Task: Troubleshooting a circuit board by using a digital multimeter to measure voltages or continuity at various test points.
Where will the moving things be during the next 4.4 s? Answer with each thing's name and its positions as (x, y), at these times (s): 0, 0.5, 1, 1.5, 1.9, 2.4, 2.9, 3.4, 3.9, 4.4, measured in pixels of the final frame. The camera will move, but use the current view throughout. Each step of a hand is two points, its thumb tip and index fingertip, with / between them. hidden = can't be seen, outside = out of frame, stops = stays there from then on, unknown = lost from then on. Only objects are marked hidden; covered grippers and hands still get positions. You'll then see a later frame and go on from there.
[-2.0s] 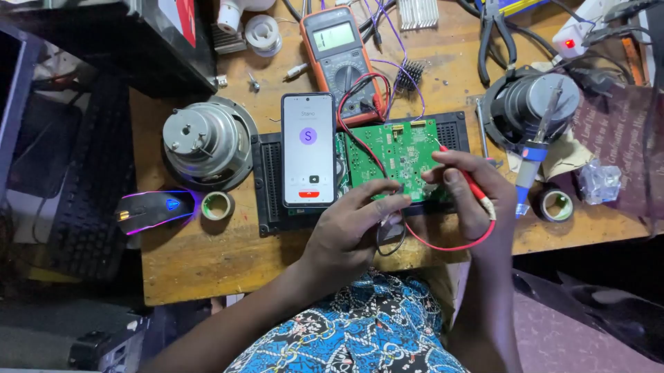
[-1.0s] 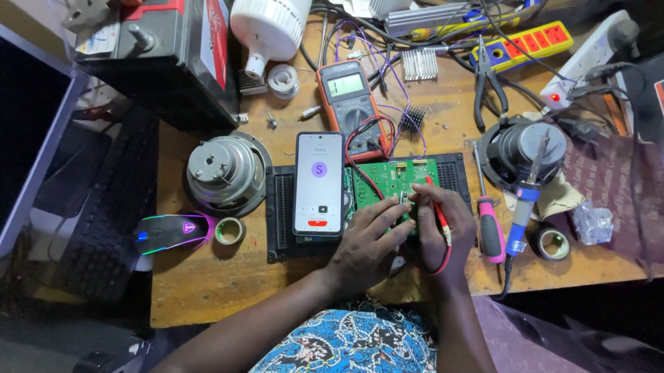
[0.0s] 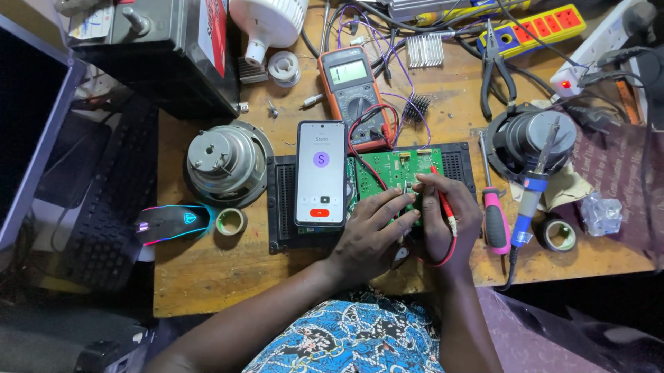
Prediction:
red multimeter probe: (444, 200) (444, 201) (445, 202) (444, 201) (445, 201) (448, 204) (457, 205) (467, 186) (451, 192) (450, 189)
left hand: (412, 234)/(421, 212) (410, 230)/(421, 211) (411, 234)/(422, 210) (409, 229)/(421, 209) (410, 230)/(421, 210) (413, 228)/(424, 206) (415, 231)/(420, 197) (430, 241)/(416, 204) (426, 238)/(417, 206) (420, 222)/(428, 202)
right hand: (429, 183)/(418, 178) (428, 184)/(417, 178) (429, 184)/(418, 178) (429, 185)/(418, 178) (430, 185)/(419, 178) (433, 184)/(424, 179) (442, 187)/(446, 179) (450, 176)/(450, 171) (432, 181)/(437, 178) (432, 177)/(439, 178)

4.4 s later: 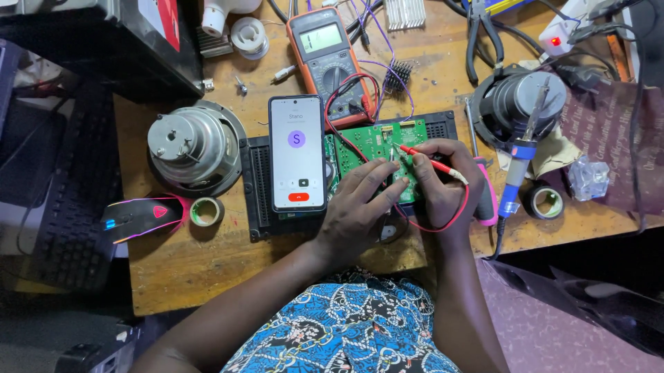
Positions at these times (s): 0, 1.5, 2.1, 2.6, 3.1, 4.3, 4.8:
red multimeter probe: (434, 163) (433, 161) (433, 162) (434, 161) (434, 161) (433, 161) (456, 157)
right hand: (414, 151)/(421, 151) (411, 151)/(418, 152) (413, 152)/(419, 152) (411, 151)/(419, 153) (415, 150)/(421, 152) (413, 152)/(420, 152) (442, 141)/(440, 135)

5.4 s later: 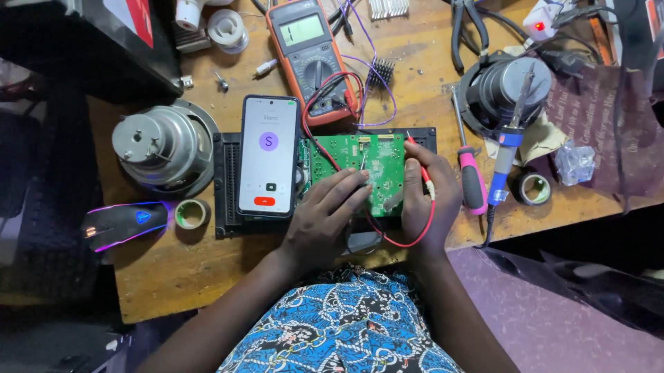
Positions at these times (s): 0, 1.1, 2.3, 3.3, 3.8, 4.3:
red multimeter probe: (421, 168) (446, 151) (441, 143) (443, 147) (445, 145) (445, 142)
black multimeter probe: (359, 186) (373, 184) stops
left hand: (363, 208)/(377, 187) (387, 186)/(392, 165) stops
right hand: (412, 159)/(406, 142) (441, 140)/(431, 141) (420, 133)/(424, 136) stops

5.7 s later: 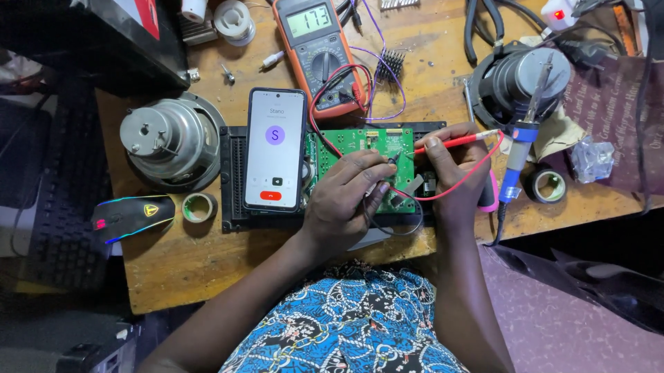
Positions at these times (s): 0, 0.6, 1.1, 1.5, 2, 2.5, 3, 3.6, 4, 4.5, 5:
red multimeter probe: (455, 142) (455, 140) (454, 140) (453, 140) (454, 140) (446, 143) (441, 143) (441, 145) (441, 145) (437, 146) (435, 148)
black multimeter probe: (378, 183) (378, 184) (377, 185) (376, 185) (374, 186) (366, 185) (365, 179) (367, 177) (363, 180) stops
left hand: (389, 184)/(396, 169) (388, 185)/(397, 170) (391, 185)/(398, 170) (389, 187)/(393, 175) (384, 187)/(391, 178) (374, 183)/(381, 178) (374, 179)/(379, 169) (374, 180)/(379, 171) (372, 179)/(376, 173) stops
right hand: (428, 135)/(434, 141) (428, 132)/(434, 137) (424, 133)/(430, 138) (422, 133)/(428, 139) (422, 132)/(428, 138) (412, 137)/(418, 143) (410, 142)/(417, 145) (409, 142)/(417, 145) (407, 145)/(413, 147) stops

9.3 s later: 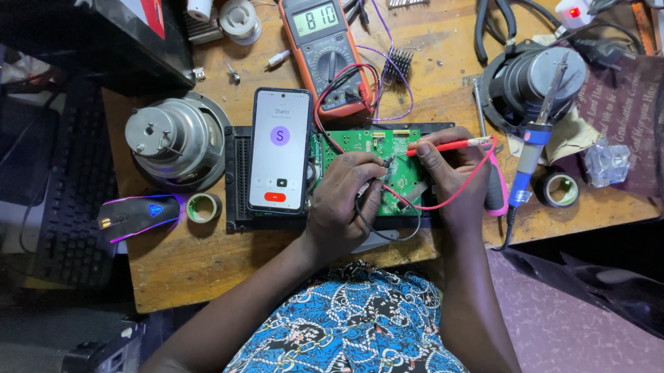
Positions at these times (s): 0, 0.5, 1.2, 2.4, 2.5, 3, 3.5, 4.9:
red multimeter probe: (448, 146) (448, 148) (447, 148) (449, 147) (449, 146) (449, 148) (447, 152) (450, 164)
left hand: (379, 180)/(384, 174) (379, 180)/(384, 174) (379, 180)/(386, 174) (380, 182)/(384, 175) (381, 181)/(383, 176) (377, 178)/(381, 175) (377, 181)/(377, 177) (369, 189)/(375, 186)
right hand: (416, 146)/(423, 147) (415, 147)/(422, 150) (415, 146)/(421, 149) (417, 146)/(422, 147) (417, 144)/(423, 148) (416, 147)/(422, 148) (415, 151)/(422, 153) (421, 161)/(426, 165)

